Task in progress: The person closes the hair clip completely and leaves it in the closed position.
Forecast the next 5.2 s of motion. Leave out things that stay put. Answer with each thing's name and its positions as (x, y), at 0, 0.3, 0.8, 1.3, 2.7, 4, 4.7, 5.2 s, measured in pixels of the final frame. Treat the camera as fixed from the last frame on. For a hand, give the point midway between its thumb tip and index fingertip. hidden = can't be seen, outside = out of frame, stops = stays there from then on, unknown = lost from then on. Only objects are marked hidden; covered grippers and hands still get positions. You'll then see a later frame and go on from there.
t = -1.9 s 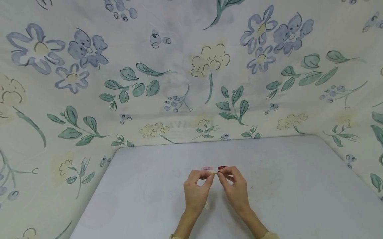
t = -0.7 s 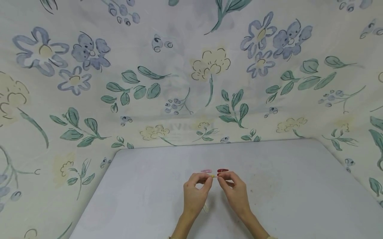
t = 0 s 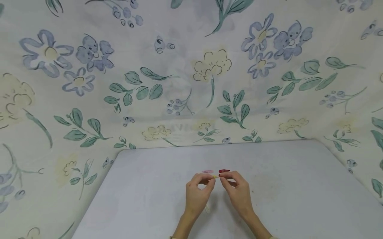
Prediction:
orange snap hair clip: (217, 177) (215, 178) (211, 172) (210, 169) (209, 180) stops
left hand: (203, 179) (203, 179) (198, 173) (197, 169) (197, 180) (196, 181) (194, 183) (195, 188)
right hand: (210, 176) (209, 177) (205, 172) (203, 169) (203, 179) (202, 181) (203, 181) (202, 191)

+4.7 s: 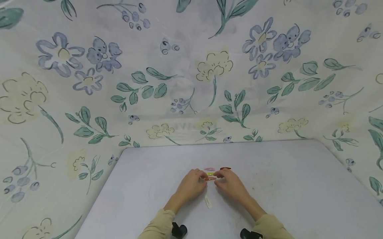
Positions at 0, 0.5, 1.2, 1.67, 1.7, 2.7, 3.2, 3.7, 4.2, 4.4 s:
white snap hair clip: (208, 201) (208, 201) (208, 200) (209, 201) (209, 201) (212, 196) (214, 192) (214, 186) (216, 179) (218, 176)
left hand: (196, 180) (197, 184) (197, 196) (196, 195) (196, 195) (197, 193) (199, 190) (201, 186) (204, 181) (204, 179)
right hand: (205, 178) (204, 187) (200, 201) (201, 202) (201, 202) (203, 196) (205, 190) (207, 185) (209, 179) (211, 176)

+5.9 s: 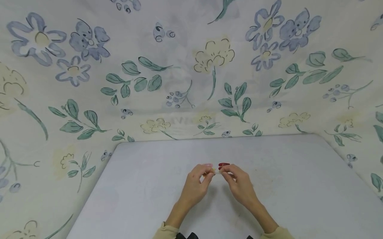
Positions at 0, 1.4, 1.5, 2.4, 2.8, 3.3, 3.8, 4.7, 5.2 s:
white snap hair clip: (217, 171) (218, 172) (218, 172) (217, 173) (222, 166) (225, 162) (227, 167) (226, 173) (226, 174)
left hand: (204, 173) (205, 173) (205, 173) (204, 173) (207, 166) (211, 162) (212, 166) (212, 172) (212, 173)
right hand: (211, 172) (211, 170) (211, 169) (209, 173) (214, 166) (218, 162) (219, 167) (218, 172) (218, 173)

